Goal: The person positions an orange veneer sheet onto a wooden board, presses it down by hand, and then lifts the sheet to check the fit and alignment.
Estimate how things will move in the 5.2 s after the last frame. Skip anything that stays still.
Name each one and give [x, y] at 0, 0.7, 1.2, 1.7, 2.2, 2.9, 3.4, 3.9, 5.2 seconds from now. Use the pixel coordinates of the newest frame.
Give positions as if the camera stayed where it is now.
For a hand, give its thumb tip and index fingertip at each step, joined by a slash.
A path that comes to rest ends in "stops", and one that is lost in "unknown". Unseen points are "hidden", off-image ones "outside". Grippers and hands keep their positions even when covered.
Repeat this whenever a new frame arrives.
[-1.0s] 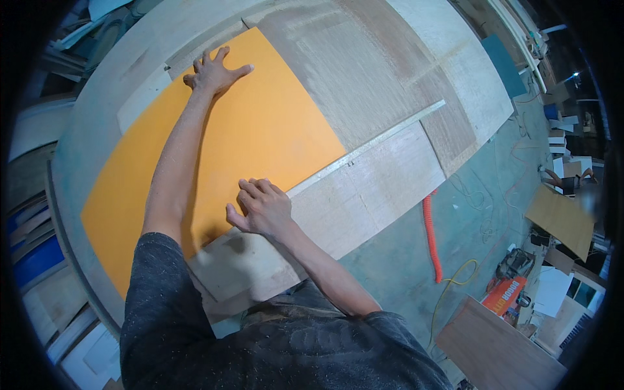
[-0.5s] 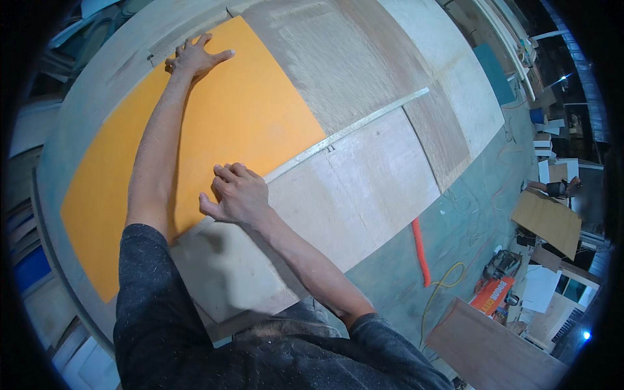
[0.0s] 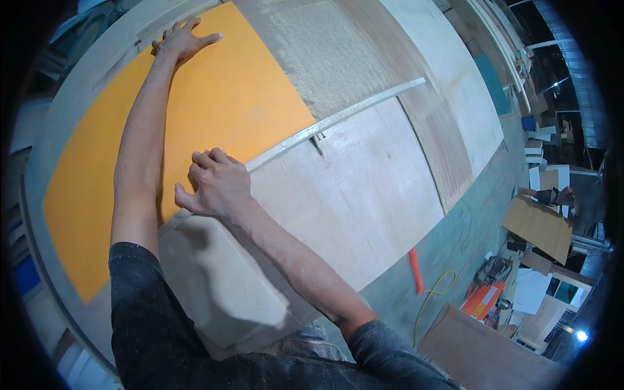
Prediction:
orange veneer sheet: [183, 122] [184, 124] [176, 126] [173, 129] [166, 123] [151, 122] [148, 125] [146, 129] [163, 142]
wooden crosscut sled with fence rails: [312, 60] [312, 60] [304, 58] [308, 59] [308, 50] [305, 43] [299, 45] [304, 51] [304, 51]
left hand: [220, 42]/[197, 19] [219, 40]/[198, 18] [213, 43]/[192, 21] [219, 43]/[198, 20] [222, 44]/[202, 22] [228, 49]/[208, 27] [231, 52]/[212, 31] [165, 89]/[149, 75] [102, 253]/[109, 246]
right hand: [184, 184]/[203, 180] [182, 183]/[203, 178] [180, 187]/[199, 185] [184, 189]/[202, 190] [182, 186]/[201, 184] [183, 183]/[198, 170] [190, 184]/[201, 169] [249, 134]/[256, 128] [302, 105]/[312, 110]

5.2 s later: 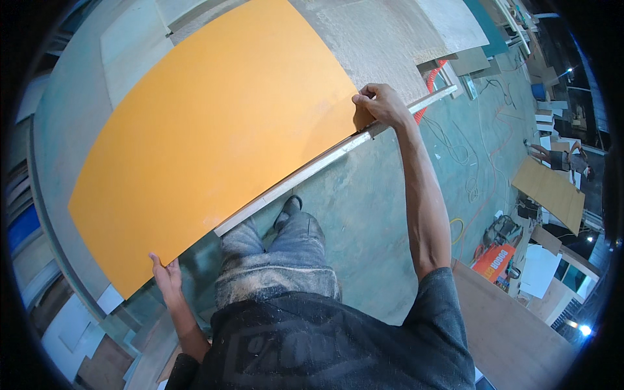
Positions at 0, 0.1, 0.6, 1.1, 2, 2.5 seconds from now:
orange veneer sheet: [213, 136] [214, 135] [222, 123] [227, 114] [232, 113] [236, 112]

